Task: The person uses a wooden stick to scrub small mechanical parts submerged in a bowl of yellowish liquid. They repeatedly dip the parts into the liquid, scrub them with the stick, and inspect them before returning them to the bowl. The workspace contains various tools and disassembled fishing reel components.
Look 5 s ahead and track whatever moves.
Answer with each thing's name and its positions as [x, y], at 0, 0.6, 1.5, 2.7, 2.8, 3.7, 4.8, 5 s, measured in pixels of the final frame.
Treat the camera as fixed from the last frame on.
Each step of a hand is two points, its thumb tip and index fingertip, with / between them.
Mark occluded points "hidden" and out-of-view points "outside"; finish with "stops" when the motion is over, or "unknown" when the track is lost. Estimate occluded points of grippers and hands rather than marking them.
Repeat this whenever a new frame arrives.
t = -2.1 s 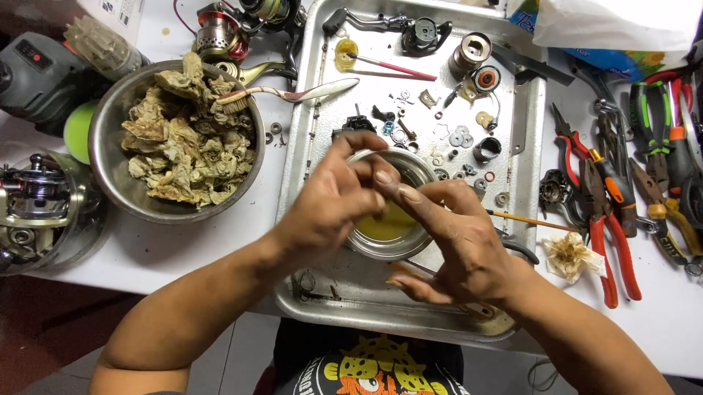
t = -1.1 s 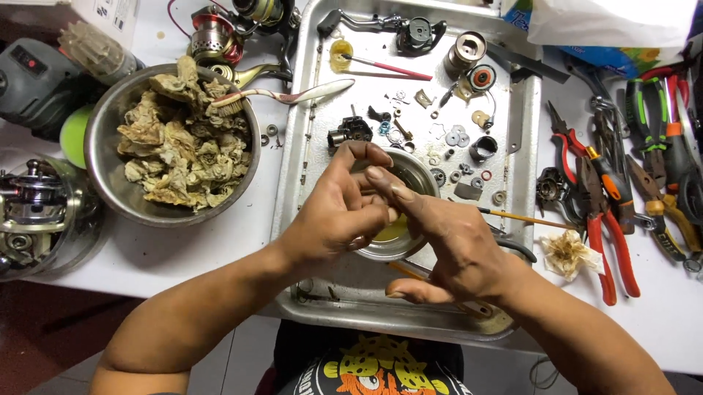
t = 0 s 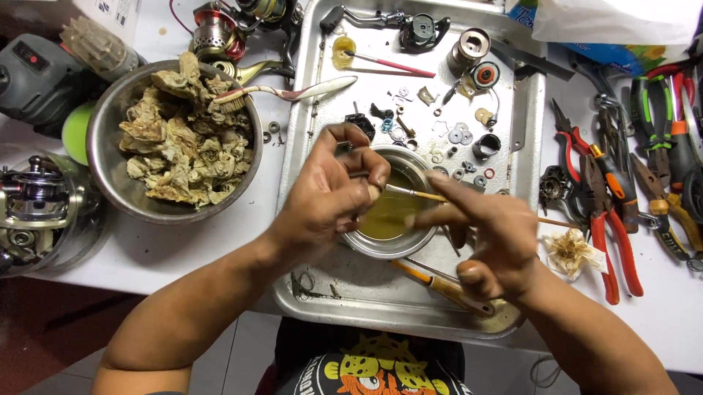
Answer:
small metal ball bearing: [376, 188] [376, 182] [384, 186] hidden hidden [392, 197] [384, 196] [379, 188]
left hand: [370, 195]/[363, 145] [372, 186]/[362, 143] [378, 188]/[363, 144] [391, 210]/[376, 163] [374, 187]/[356, 141] [385, 201]/[370, 155] [383, 201]/[369, 156] [376, 192]/[361, 149]
right hand: [470, 271]/[437, 183] [468, 273]/[431, 180] [444, 282]/[430, 186] [424, 295]/[417, 186] [425, 290]/[425, 183] [464, 277]/[452, 167] [436, 283]/[417, 185] [442, 287]/[423, 186]

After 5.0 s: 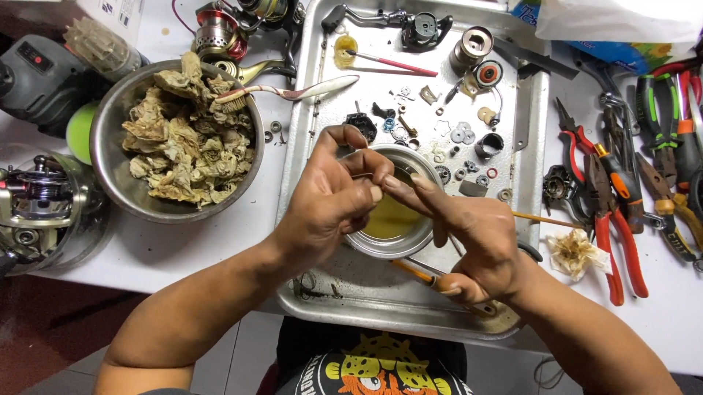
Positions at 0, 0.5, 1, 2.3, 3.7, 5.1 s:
right hand: [443, 287]/[424, 186] [430, 289]/[412, 190] [419, 298]/[401, 194] [489, 278]/[436, 190] [419, 295]/[408, 189] [483, 294]/[447, 194]

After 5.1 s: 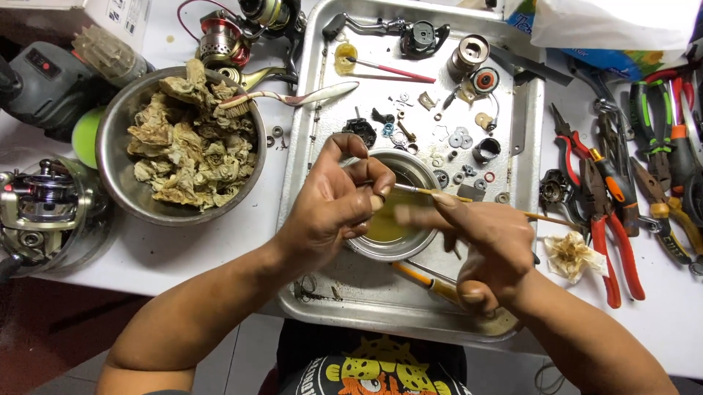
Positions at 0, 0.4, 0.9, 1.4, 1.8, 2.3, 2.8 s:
right hand: [478, 293]/[443, 196] [452, 291]/[419, 204] [486, 285]/[439, 195] [432, 297]/[418, 202] [482, 298]/[436, 195] [443, 288]/[424, 190] [483, 286]/[439, 195]

